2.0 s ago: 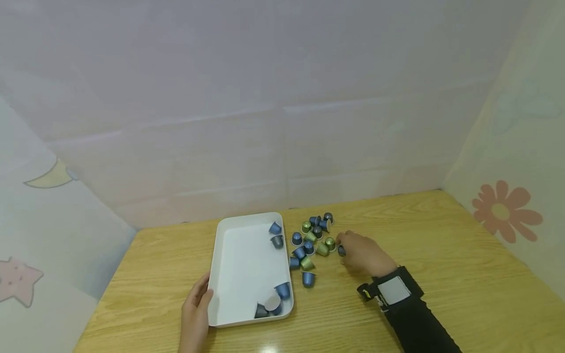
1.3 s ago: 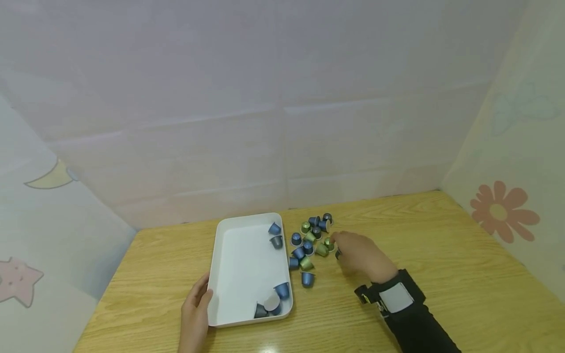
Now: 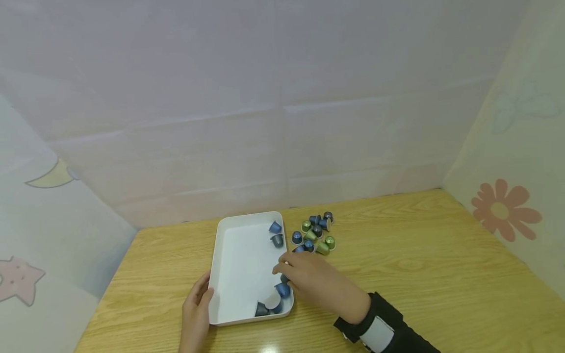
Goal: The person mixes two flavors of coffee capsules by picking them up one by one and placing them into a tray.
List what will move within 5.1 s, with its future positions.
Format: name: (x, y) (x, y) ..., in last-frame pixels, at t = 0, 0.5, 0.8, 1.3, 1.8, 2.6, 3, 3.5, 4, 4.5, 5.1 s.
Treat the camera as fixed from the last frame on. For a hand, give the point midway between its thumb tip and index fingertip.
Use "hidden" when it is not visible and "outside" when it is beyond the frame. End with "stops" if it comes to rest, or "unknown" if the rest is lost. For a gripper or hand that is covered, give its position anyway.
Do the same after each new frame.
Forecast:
dark gray-blue coffee capsule: (284, 278) (281, 292) (283, 297) (281, 301) (281, 306) stops
right hand: (288, 281) (284, 291) (284, 295) (283, 298) (289, 288) (305, 268) (311, 271) (308, 277) (308, 281) (306, 277) (302, 274)

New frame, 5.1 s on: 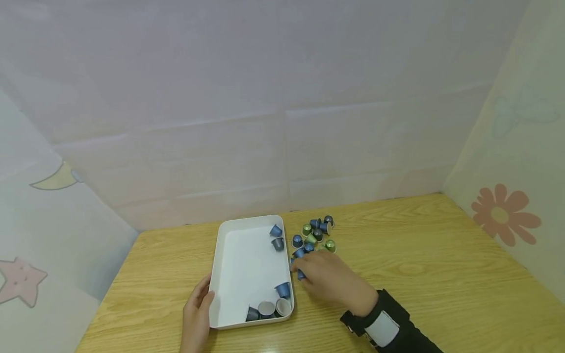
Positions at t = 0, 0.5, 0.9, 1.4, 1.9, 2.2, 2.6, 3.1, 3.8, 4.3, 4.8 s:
blue coffee capsule: (301, 275) (279, 297) (279, 299) (281, 295) stops
green coffee capsule: (307, 265) (307, 265) (307, 265) (307, 265) (307, 265) (307, 265) (307, 265) (306, 269) (308, 267) (292, 283) (272, 302)
right hand: (302, 277) (282, 298) (281, 299) (285, 292) (293, 277) (300, 270) (307, 267) (312, 268) (311, 267) (293, 280) (278, 303)

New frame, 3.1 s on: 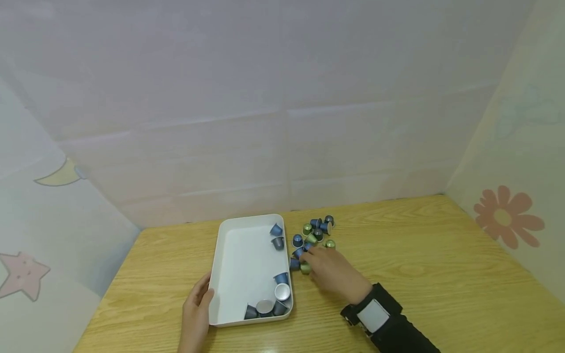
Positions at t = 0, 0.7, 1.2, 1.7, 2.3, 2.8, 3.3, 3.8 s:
green coffee capsule: (305, 268) (307, 266) (291, 281) (270, 300) (261, 286) stops
right hand: (312, 268) (310, 266) (292, 279) (277, 302) (282, 292) (294, 272) (308, 261) (320, 254)

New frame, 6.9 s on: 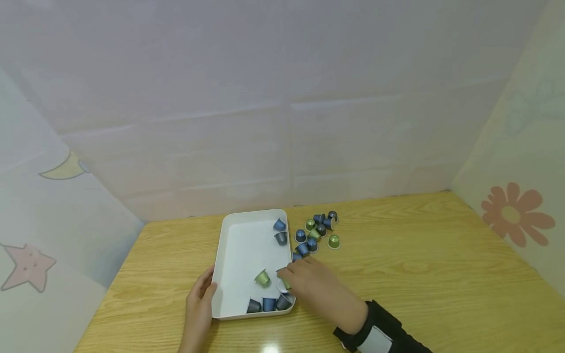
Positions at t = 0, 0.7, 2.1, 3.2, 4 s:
right hand: (291, 286) (283, 294) (321, 265) (343, 248) (338, 245)

